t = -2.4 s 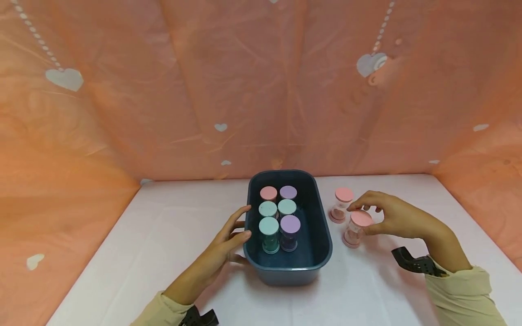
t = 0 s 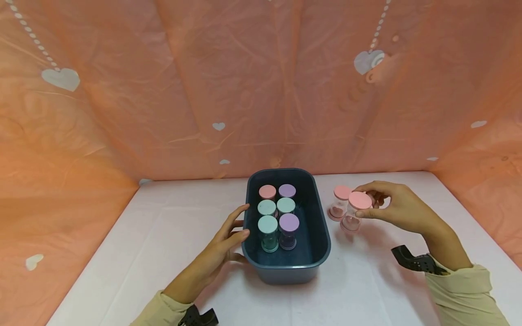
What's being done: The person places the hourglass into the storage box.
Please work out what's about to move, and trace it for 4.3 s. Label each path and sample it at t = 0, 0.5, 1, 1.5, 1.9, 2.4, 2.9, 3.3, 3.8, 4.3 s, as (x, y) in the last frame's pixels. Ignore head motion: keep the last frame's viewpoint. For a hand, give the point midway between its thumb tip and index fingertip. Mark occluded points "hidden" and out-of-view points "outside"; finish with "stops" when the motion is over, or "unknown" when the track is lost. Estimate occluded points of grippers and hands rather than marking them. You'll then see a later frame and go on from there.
pink hourglass: (355, 211) (357, 206) (358, 204) (357, 202) (353, 200) (345, 205) (342, 206) (328, 210) (312, 223) (289, 238)
right hand: (352, 207) (354, 199) (356, 195) (358, 193) (353, 190) (343, 195) (340, 195) (326, 200) (306, 215) (283, 234)

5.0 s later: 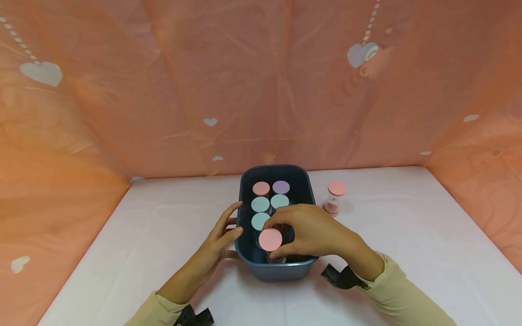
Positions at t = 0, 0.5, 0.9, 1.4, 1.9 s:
pink hourglass: (272, 246) (264, 254) (264, 250) stops
right hand: (264, 248) (258, 257) (259, 251) (260, 248) (257, 237)

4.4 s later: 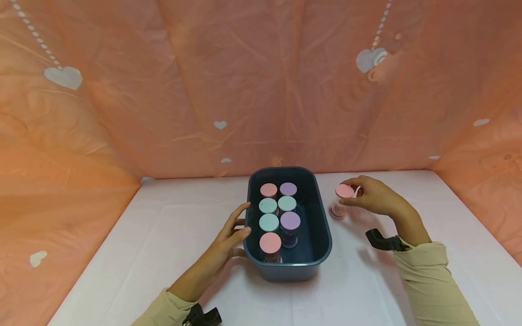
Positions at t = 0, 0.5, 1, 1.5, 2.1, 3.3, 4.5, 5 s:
pink hourglass: (342, 201) (342, 203) (342, 198) (343, 192) (345, 187) (346, 184) (333, 190) (327, 194)
right hand: (337, 196) (338, 196) (338, 190) (340, 185) (343, 177) (344, 174) (331, 179) (324, 185)

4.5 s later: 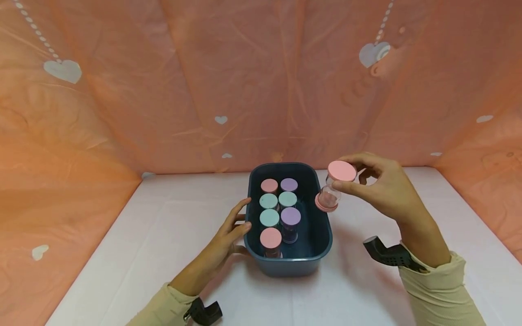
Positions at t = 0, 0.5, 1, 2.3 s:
pink hourglass: (334, 187) (328, 191) (321, 198) (304, 224)
right hand: (332, 176) (325, 181) (316, 188) (298, 222)

